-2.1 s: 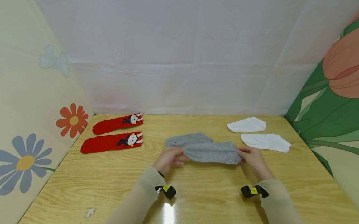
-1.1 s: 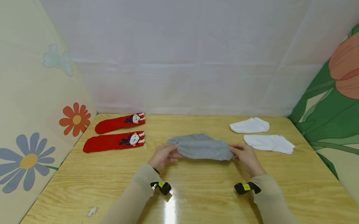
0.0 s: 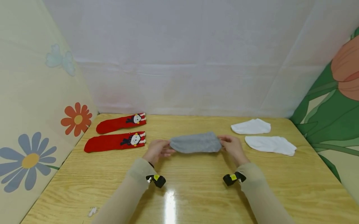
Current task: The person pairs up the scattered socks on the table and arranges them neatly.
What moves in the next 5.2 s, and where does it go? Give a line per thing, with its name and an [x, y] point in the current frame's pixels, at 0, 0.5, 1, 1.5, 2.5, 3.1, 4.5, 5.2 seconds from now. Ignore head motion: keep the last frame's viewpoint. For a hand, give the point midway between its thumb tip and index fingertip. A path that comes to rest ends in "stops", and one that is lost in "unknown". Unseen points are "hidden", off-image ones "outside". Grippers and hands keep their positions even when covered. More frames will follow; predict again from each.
left hand: [171, 143] [169, 141] [171, 141] [172, 142] [165, 139] [179, 141] [206, 143] [218, 142]
right hand: [222, 140] [218, 139] [216, 140] [216, 141] [226, 143] [243, 143] [269, 144] [281, 142]

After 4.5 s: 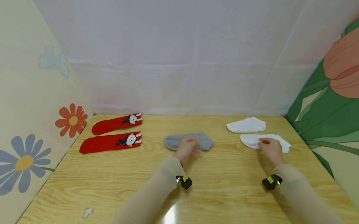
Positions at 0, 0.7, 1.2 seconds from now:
left hand: [201, 142] [214, 141] [221, 140]
right hand: [263, 142] [276, 140] [281, 139]

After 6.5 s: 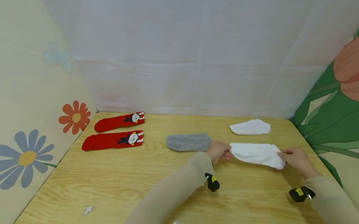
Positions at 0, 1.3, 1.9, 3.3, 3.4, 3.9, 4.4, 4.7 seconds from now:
white ankle sock: [257, 154] [243, 158] [232, 160] [204, 162] [202, 162] [194, 161] stops
left hand: [236, 149] [221, 152] [209, 155] [183, 159] [181, 159] [173, 158] [170, 156] [170, 156]
right hand: [284, 154] [272, 158] [261, 157] [233, 160] [231, 160] [222, 161] [218, 159] [218, 160]

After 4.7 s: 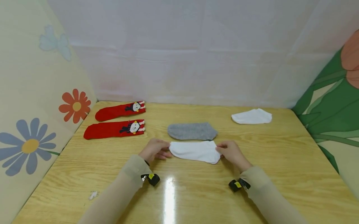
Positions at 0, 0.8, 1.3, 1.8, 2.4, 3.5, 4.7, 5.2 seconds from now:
white ankle sock: [195, 151] [194, 150] [193, 150] [180, 144] stops
left hand: [171, 146] [170, 144] [168, 142] [169, 138] [188, 137] [216, 130] [231, 124] [235, 123]
right hand: [219, 149] [217, 149] [219, 148] [232, 147] [244, 141] [260, 130] [271, 120] [275, 118]

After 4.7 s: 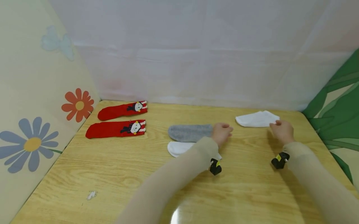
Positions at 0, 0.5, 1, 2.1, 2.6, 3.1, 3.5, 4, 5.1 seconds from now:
white ankle sock: [257, 119] [257, 119] [257, 119] [254, 122] [255, 126] [252, 129] [252, 133] [245, 137] [236, 143]
left hand: [234, 127] [239, 126] [240, 125] [240, 123] [240, 125] [234, 126] [231, 128] [225, 131] [210, 137]

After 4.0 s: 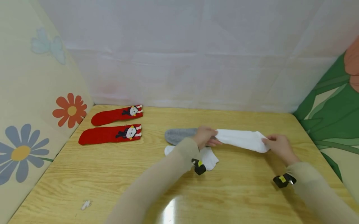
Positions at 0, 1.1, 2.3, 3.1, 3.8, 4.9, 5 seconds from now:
white ankle sock: [242, 139] [233, 146] [213, 152] [199, 155] [193, 157] stops
left hand: [222, 134] [208, 140] [187, 146] [174, 147] [169, 152] [149, 150] [145, 150]
right hand: [267, 141] [260, 146] [240, 154] [226, 156] [219, 160] [224, 148] [221, 146]

